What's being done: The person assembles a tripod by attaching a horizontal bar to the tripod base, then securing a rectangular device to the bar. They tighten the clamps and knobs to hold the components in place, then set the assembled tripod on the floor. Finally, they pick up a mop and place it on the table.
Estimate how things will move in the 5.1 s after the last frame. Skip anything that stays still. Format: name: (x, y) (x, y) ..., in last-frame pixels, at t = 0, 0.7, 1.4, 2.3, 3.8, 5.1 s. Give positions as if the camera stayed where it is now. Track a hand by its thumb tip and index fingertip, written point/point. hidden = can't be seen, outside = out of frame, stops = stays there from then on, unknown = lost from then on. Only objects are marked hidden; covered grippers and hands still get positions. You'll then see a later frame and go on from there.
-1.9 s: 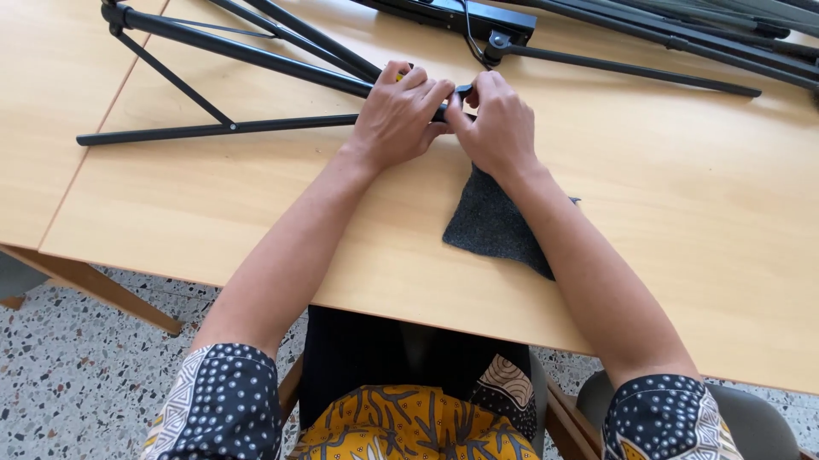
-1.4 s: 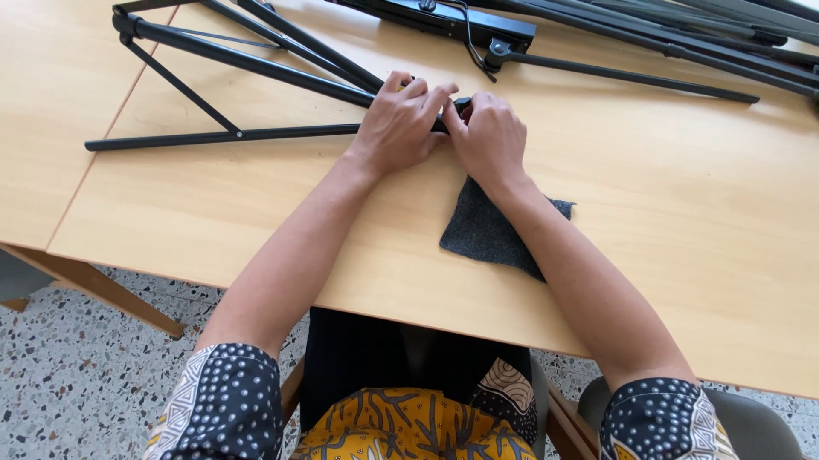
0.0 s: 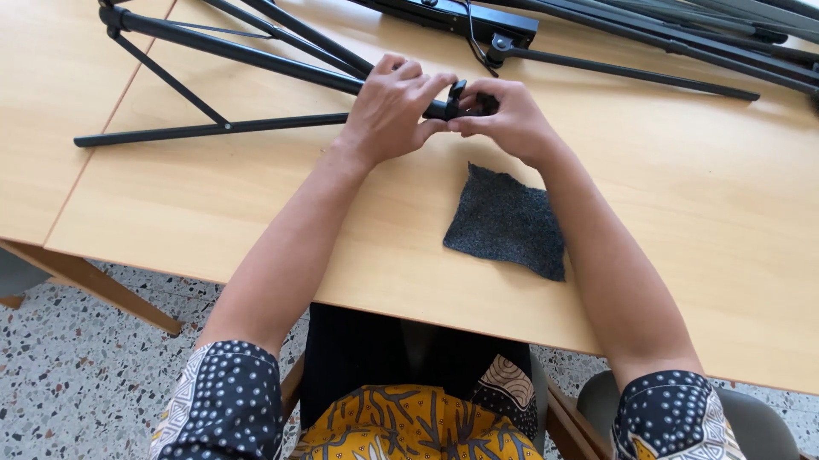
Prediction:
left hand: (450, 124)/(449, 79) (448, 117)/(442, 78) (451, 127)/(444, 95) (458, 142)/(448, 110) (451, 123)/(438, 97) (454, 134)/(442, 109)
right hand: (449, 128)/(455, 105) (448, 118)/(468, 114) (449, 94)/(462, 91) (471, 110)/(451, 98) (456, 126)/(465, 115) (459, 100)/(448, 88)

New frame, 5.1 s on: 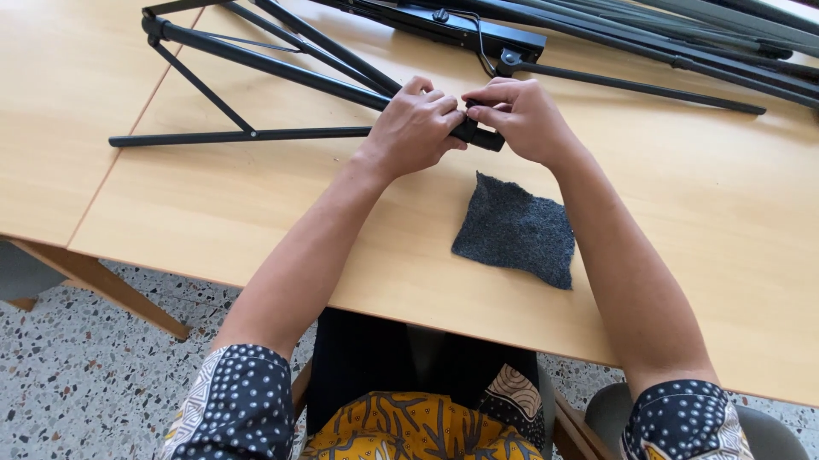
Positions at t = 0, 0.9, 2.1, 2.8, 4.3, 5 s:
left hand: (465, 144)/(453, 119) (463, 142)/(454, 115) (469, 147)/(458, 123) (459, 129)/(450, 102) (464, 139)/(448, 119) (475, 154)/(458, 130)
right hand: (471, 111)/(459, 100) (477, 126)/(468, 100) (474, 123)/(473, 103) (497, 150)/(503, 139) (479, 152)/(488, 138) (478, 116)/(475, 106)

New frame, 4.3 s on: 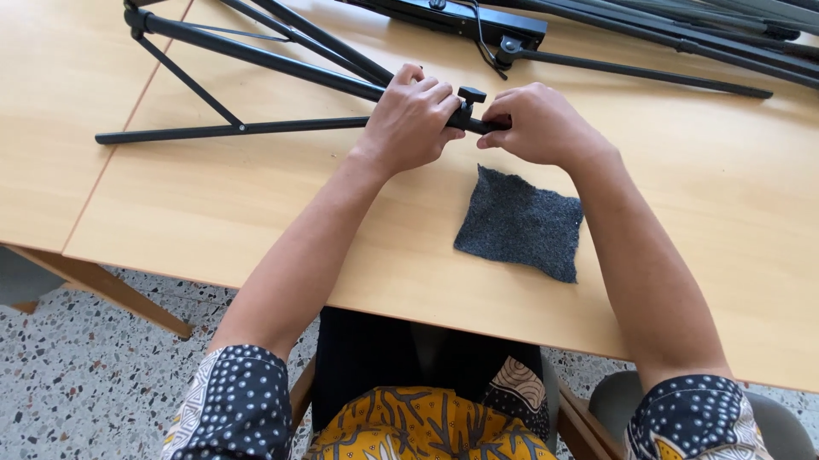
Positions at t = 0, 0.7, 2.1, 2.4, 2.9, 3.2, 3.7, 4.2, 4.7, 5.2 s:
black tripod base with yellow clamp: (302, 70) (316, 81) (305, 76) (311, 77) (307, 75) (307, 75) (275, 65) (235, 61) stops
black folded music stand top with rod: (512, 36) (512, 36) (512, 36) (512, 36) (512, 36) (512, 36) (512, 36) (511, 41) (510, 45) (518, 76)
left hand: (463, 132)/(446, 112) (474, 147)/(457, 123) (459, 144)/(448, 116) (461, 143)/(456, 111) (460, 141)/(450, 111) (457, 139)/(450, 109) (430, 127)/(421, 107) (412, 110)/(391, 103) (416, 98)/(401, 82) (422, 96)/(418, 84)
right hand: (478, 146)/(487, 131) (477, 108)/(474, 97) (460, 108)/(489, 130) (465, 104)/(490, 134) (459, 101)/(480, 130) (463, 97)/(482, 129) (444, 111)/(433, 86) (499, 75)/(528, 26) (472, 73)/(500, 6) (491, 89)/(508, 50)

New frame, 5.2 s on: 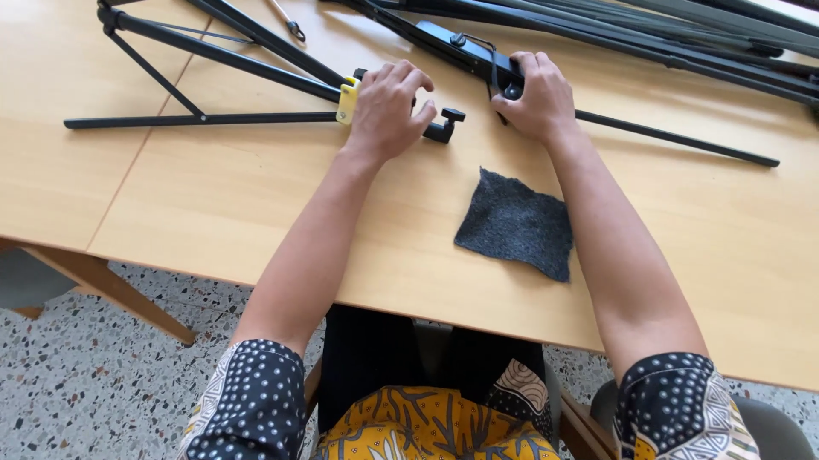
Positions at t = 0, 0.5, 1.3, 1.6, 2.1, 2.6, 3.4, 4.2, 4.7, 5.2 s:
black folded music stand top with rod: (522, 83) (539, 92) (543, 93) (539, 103) (538, 105) (604, 21) hidden outside outside (778, 163)
left hand: (433, 101)/(429, 89) (431, 98)/(428, 91) (432, 91)/(430, 91) (430, 92)/(429, 94) (429, 89)/(429, 92) (433, 86)/(431, 90) (708, 211)/(709, 182) (585, 153)/(581, 170) (499, 110)/(476, 117) (521, 116)/(509, 114)
right hand: (497, 95)/(513, 59) (513, 121)/(524, 61) (541, 108)/(561, 70) (531, 141)/(560, 89) (538, 127)/(559, 97) (594, 58)/(607, 35) unknown

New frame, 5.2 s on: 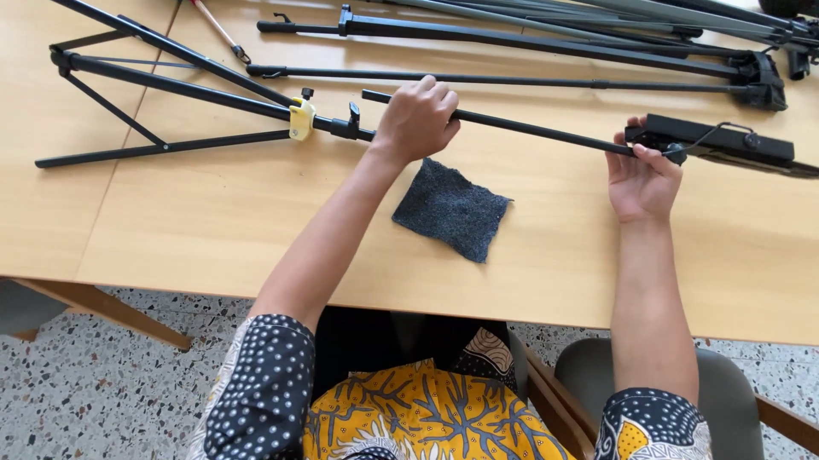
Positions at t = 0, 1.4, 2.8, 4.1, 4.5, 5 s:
black folded music stand top with rod: (665, 143) (648, 159) (631, 160) (637, 162) stops
left hand: (454, 114)/(444, 113) (451, 135)/(454, 101) (369, 132)/(357, 101) (367, 138)/(352, 111) (378, 142)/(369, 117) (397, 147)/(392, 121)
right hand: (637, 150)/(643, 121) (474, 133)/(472, 124) (470, 141)/(469, 139) (470, 144)/(470, 141) (470, 144)/(469, 141) (421, 162)/(421, 152)

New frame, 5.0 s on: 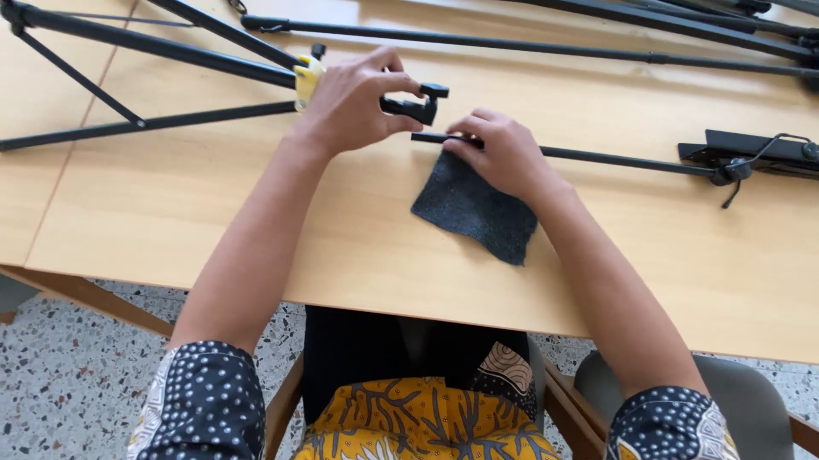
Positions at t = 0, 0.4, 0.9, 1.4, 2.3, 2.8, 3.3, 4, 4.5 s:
black tripod base with yellow clamp: (211, 55) (188, 53) (189, 56) (190, 57) (206, 67) (203, 66) (202, 67) (203, 62) (197, 61)
left hand: (419, 126)/(415, 94) (403, 121)/(398, 76) (398, 121)/(395, 77) (402, 119)/(399, 79) (411, 137)/(408, 113) (408, 138)/(402, 100) (411, 136)/(410, 101) (413, 121)/(407, 98) (406, 115)/(399, 92)
right hand: (446, 145)/(447, 133) (448, 128)/(449, 117) (421, 117)/(423, 113) (424, 115)/(428, 110) (431, 106)/(420, 97) (437, 99)/(410, 85) (433, 104)/(418, 91) (451, 126)/(447, 123) (437, 118)/(444, 94)

